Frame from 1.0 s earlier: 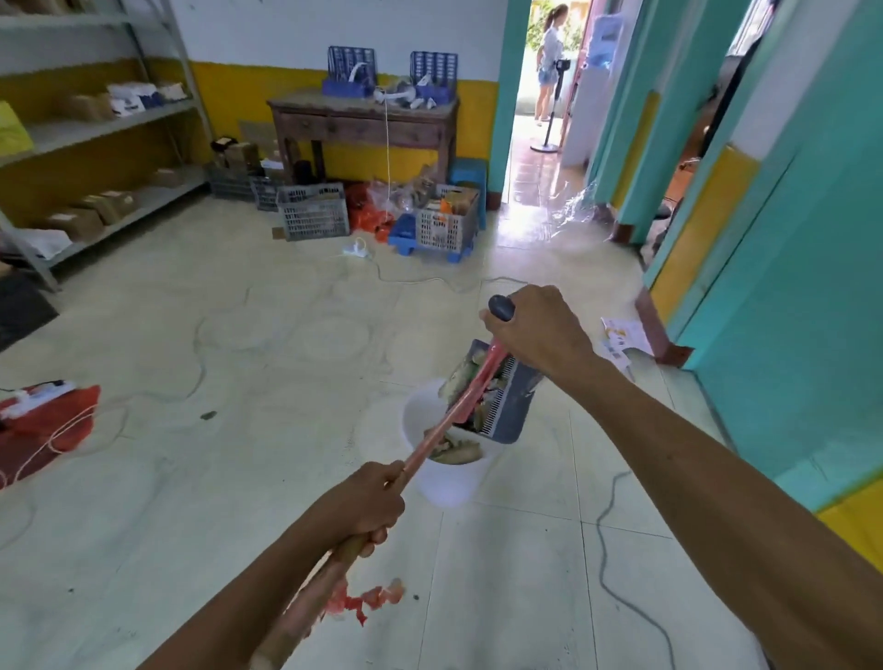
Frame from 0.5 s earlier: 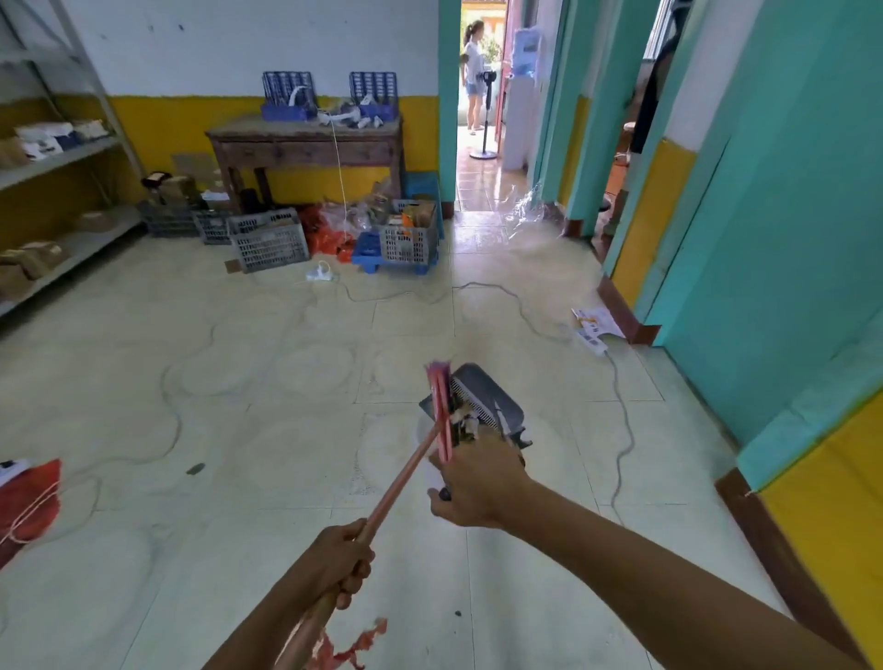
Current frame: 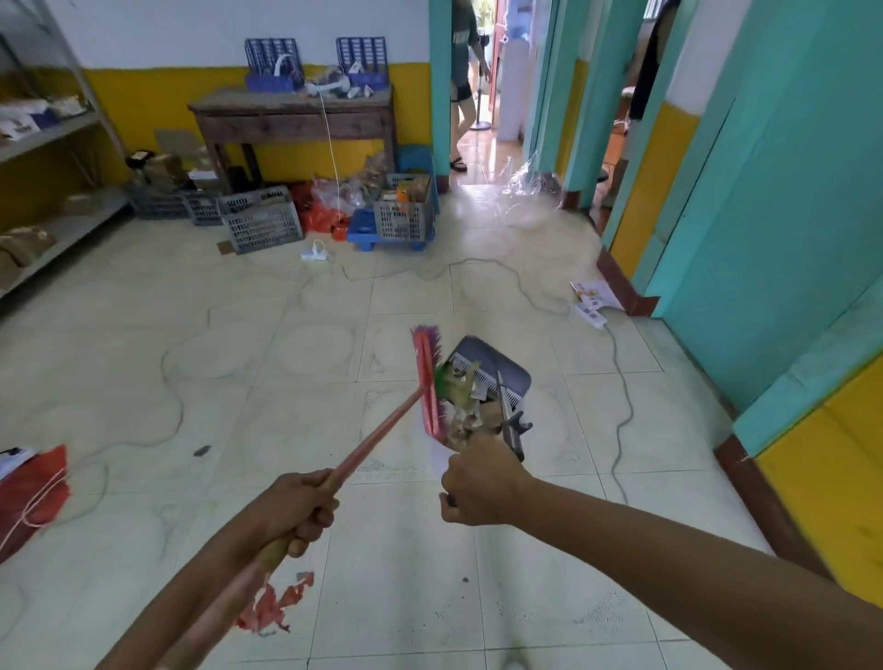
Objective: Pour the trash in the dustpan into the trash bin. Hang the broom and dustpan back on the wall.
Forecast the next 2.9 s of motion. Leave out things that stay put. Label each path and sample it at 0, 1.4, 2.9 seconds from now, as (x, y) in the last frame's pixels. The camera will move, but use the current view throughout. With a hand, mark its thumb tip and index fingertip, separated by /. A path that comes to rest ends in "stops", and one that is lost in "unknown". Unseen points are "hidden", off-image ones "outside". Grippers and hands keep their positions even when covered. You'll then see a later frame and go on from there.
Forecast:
red broom with long pink handle: (352, 463) (460, 329) (574, 305)
gray long-handled dustpan: (484, 397) (543, 363) (589, 389)
left hand: (329, 495)/(348, 486) (470, 276)/(479, 274) (646, 216)/(641, 242)
right hand: (438, 486)/(472, 486) (550, 165)/(561, 184) (799, 51)/(797, 9)

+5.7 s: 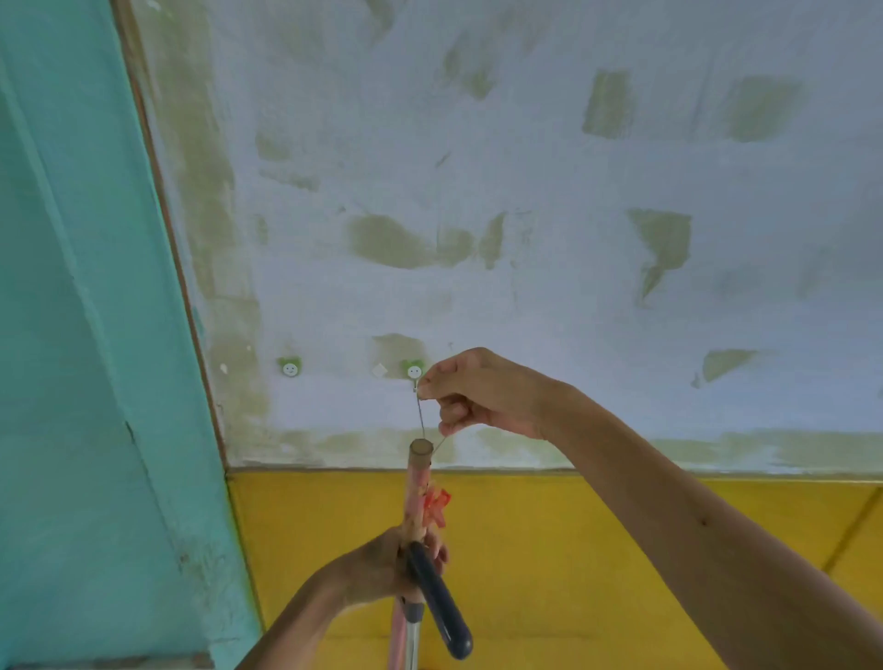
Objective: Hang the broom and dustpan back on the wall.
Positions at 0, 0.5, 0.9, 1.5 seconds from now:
gray long-handled dustpan: (415, 608) (399, 559) (396, 527) (403, 535)
left hand: (432, 580)/(443, 555) (432, 406)/(442, 410) (399, 380)/(409, 388) (409, 407)/(416, 419)
right hand: (420, 392)/(425, 398) (417, 398)/(417, 403) (427, 388)/(430, 368) (420, 398)/(424, 399)

